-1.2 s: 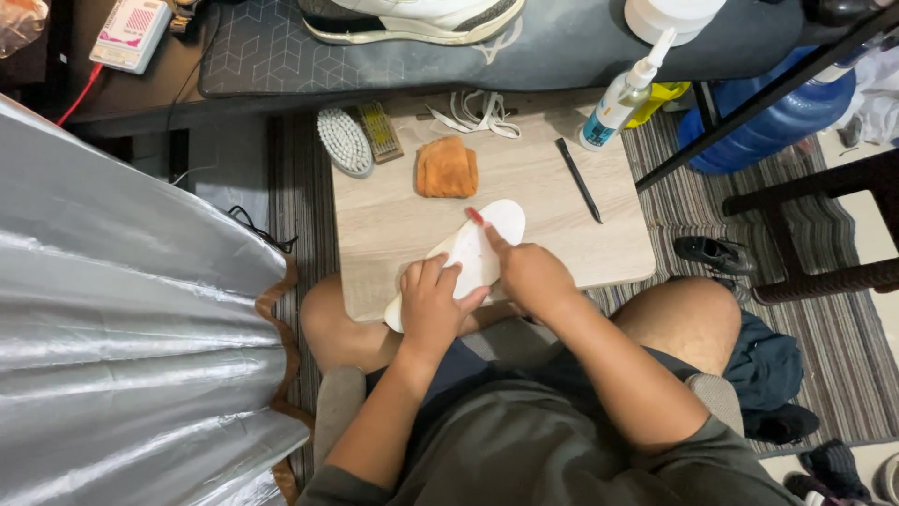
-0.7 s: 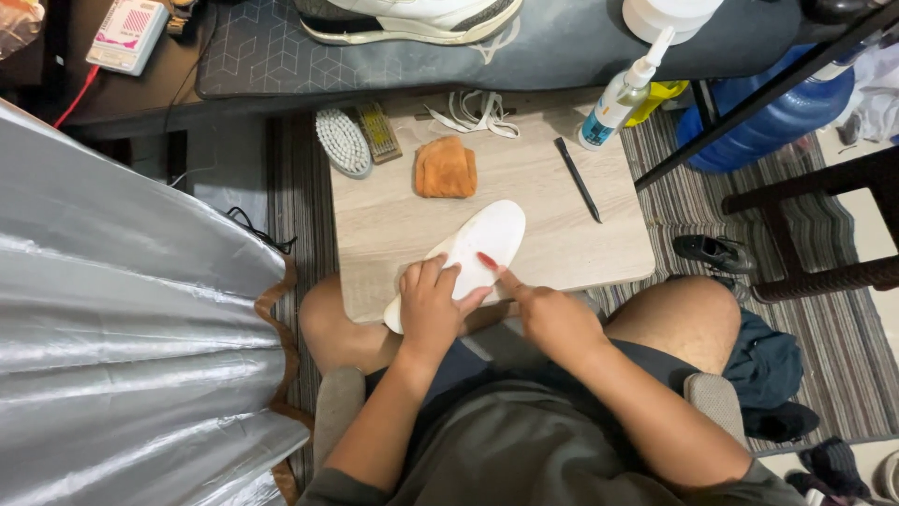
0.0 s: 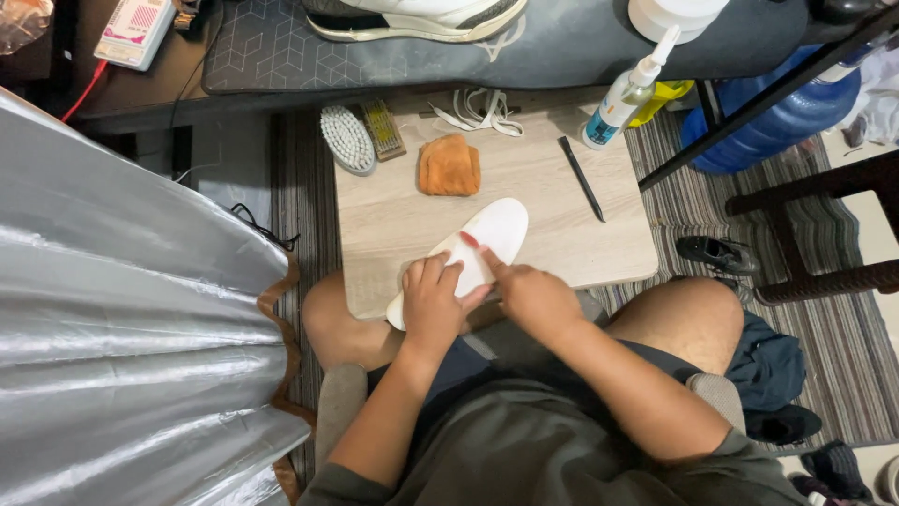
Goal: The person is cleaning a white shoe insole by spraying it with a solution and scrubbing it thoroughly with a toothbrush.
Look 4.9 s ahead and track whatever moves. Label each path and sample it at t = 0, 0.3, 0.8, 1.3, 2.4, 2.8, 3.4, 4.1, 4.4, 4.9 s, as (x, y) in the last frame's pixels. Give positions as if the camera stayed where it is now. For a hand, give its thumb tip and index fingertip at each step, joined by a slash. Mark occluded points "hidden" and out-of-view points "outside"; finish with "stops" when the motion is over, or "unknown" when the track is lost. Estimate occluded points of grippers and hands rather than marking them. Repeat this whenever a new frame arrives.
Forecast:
red toothbrush: (478, 247) (505, 214) (515, 208) (513, 240) (491, 249) (491, 246) (481, 256) (495, 240) (516, 226) (525, 216)
left hand: (495, 286)/(462, 264) (496, 285)/(461, 264) (496, 284)/(462, 261) (497, 288)/(456, 245) stops
right hand: (509, 301)/(488, 249) (525, 261)/(514, 221) (538, 243)/(526, 209) (529, 249)/(537, 256) (512, 258)/(531, 267) (508, 269)/(524, 272) (499, 274)/(513, 281) (511, 249)/(530, 264) (523, 239)/(542, 256) (533, 227)/(549, 240)

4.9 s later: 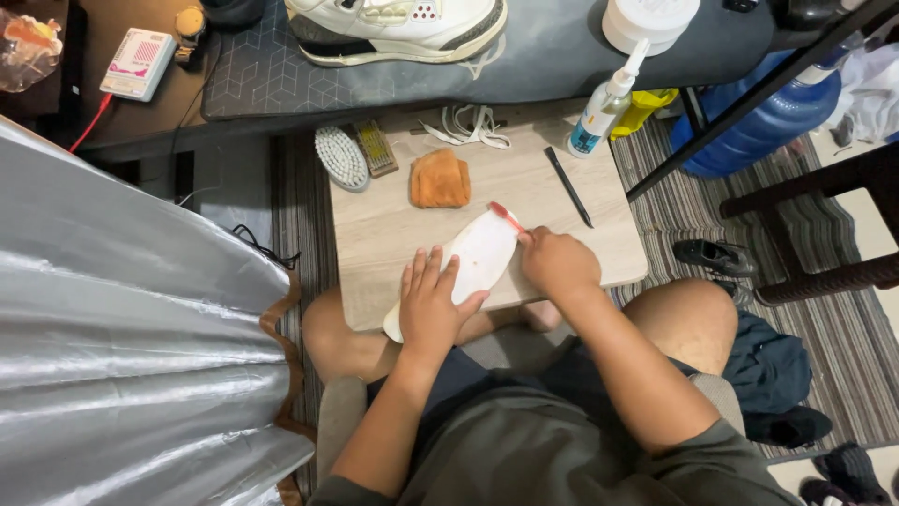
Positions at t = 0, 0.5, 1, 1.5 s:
red toothbrush: (515, 225) (507, 233) (476, 261) (477, 258)
right hand: (523, 235)/(540, 248) (516, 242)/(534, 256) (492, 268)/(508, 279) (494, 272)/(508, 278)

